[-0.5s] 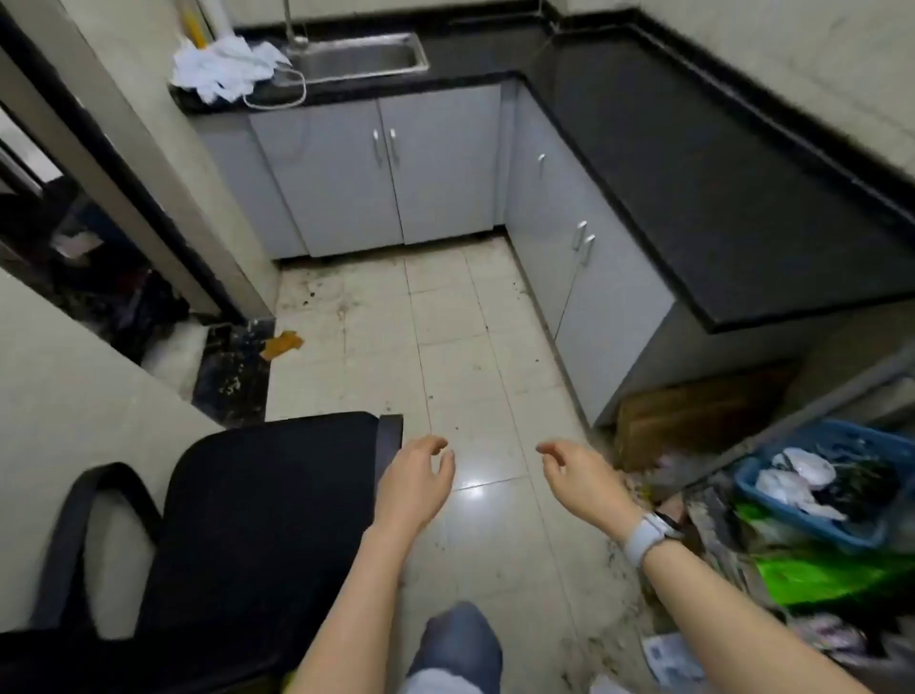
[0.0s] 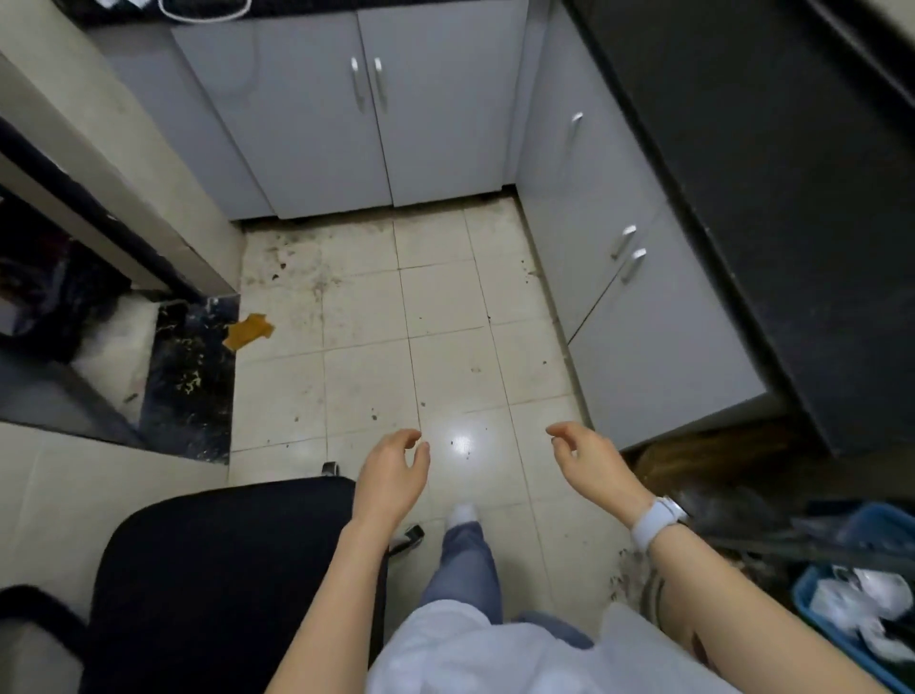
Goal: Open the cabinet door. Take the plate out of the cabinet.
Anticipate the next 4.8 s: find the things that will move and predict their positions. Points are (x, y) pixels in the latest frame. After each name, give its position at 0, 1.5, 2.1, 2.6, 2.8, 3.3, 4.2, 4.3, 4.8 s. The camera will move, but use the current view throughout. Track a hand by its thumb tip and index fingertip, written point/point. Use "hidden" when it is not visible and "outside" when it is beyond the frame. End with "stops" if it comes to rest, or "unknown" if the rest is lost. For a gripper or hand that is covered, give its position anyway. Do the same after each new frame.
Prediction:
grey cabinet door: (549, 132) (549, 132) (558, 112) (533, 81) (513, 60) (498, 52) (509, 44) stops
white plate with red patterned rim: hidden hidden hidden (589, 108) (589, 108) (589, 108) (589, 108) (590, 105) (552, 109)
left hand: (423, 442)/(417, 432) (532, 29)/(538, 38) (564, 131)/(578, 133) (505, 84)/(514, 91) (493, 42)/(505, 36) (465, 37)/(480, 23) (552, 145)/(567, 137) (550, 147)/(567, 136) (517, 125)/(520, 132)
right hand: (558, 441)/(548, 430) (553, 90)/(553, 101) (580, 131)/(598, 146) (504, 112)/(517, 106) (469, 97)/(481, 93) (474, 86)/(481, 84) (581, 148)/(578, 142) (584, 144)/(589, 136) (532, 147)/(539, 150)

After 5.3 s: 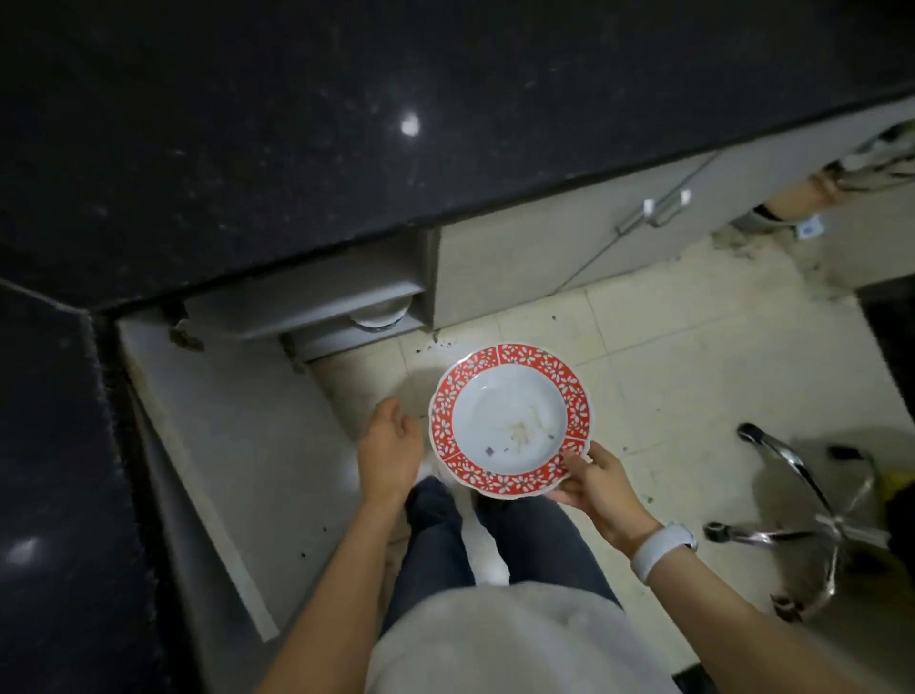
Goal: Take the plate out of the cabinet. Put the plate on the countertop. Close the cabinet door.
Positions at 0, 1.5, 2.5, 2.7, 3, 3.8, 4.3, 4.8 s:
grey cabinet door: (240, 458) (240, 458) (240, 458) (240, 458) (240, 458) (240, 458) (240, 458) (282, 396)
white plate with red patterned rim: (510, 419) outside outside outside outside hidden hidden hidden
left hand: (408, 415)/(403, 399) outside outside outside outside (707, 597)/(661, 599) outside (239, 634)/(199, 620)
right hand: (560, 448)/(556, 440) outside outside outside outside (686, 432)/(669, 445) (334, 583)/(284, 596) (342, 544)/(352, 527)

